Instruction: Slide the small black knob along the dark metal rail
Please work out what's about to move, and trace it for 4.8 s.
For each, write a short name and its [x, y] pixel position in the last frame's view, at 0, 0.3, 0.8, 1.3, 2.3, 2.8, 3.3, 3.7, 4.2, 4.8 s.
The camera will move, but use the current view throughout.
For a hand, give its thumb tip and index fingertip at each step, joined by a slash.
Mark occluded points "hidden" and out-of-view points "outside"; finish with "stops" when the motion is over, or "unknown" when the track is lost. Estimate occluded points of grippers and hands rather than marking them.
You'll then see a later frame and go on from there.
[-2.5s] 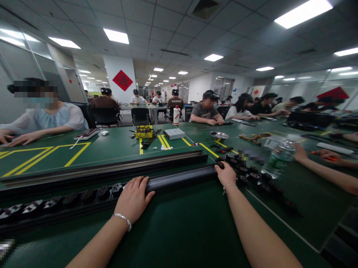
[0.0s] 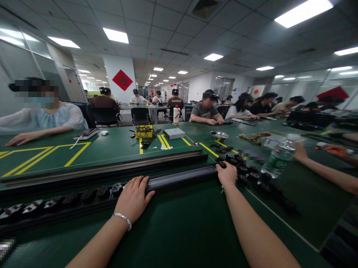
small black knob: [222, 165] [223, 165] [223, 165] [224, 165] [235, 165] [238, 164] hidden hidden hidden hidden
left hand: [153, 190]/[148, 178] [153, 191]/[148, 178] [153, 190]/[148, 178] [153, 191]/[148, 178] [153, 191]/[148, 178] [153, 191]/[148, 178] [150, 187]/[146, 176] [116, 192]/[120, 182] stops
right hand: [218, 164]/[222, 163] [219, 164]/[223, 163] [219, 164]/[223, 162] [219, 165]/[223, 163] [231, 166]/[237, 162] [233, 168]/[243, 164] [222, 164]/[234, 153] [168, 179]/[165, 168] [153, 190]/[150, 180] [154, 191]/[152, 185]

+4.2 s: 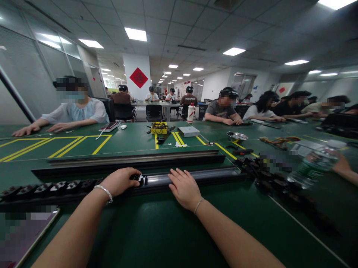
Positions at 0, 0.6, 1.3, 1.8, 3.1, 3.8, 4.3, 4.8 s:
left hand: [138, 182]/[141, 175] [137, 182]/[141, 174] [140, 182]/[142, 174] [141, 182]/[145, 174] [150, 195]/[146, 176] [145, 197]/[147, 182] [141, 193]/[149, 181] [142, 192]/[149, 182]
right hand: [170, 185]/[167, 175] [171, 185]/[168, 179] [171, 185]/[168, 181] [171, 186]/[168, 181] [171, 187]/[168, 182] [171, 187]/[170, 184] stops

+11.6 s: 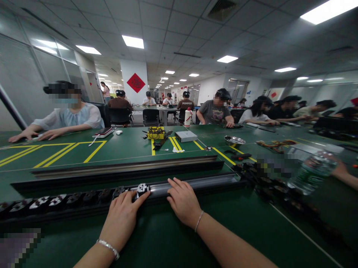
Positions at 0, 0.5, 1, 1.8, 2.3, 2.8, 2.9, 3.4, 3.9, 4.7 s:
left hand: [130, 205]/[148, 192] [129, 206]/[148, 192] [129, 205]/[148, 192] [129, 206]/[148, 192] [130, 206]/[149, 191] [129, 206]/[149, 191] [130, 206]/[149, 192] [130, 206]/[149, 192] [130, 206]/[149, 191] [137, 205]/[152, 189]

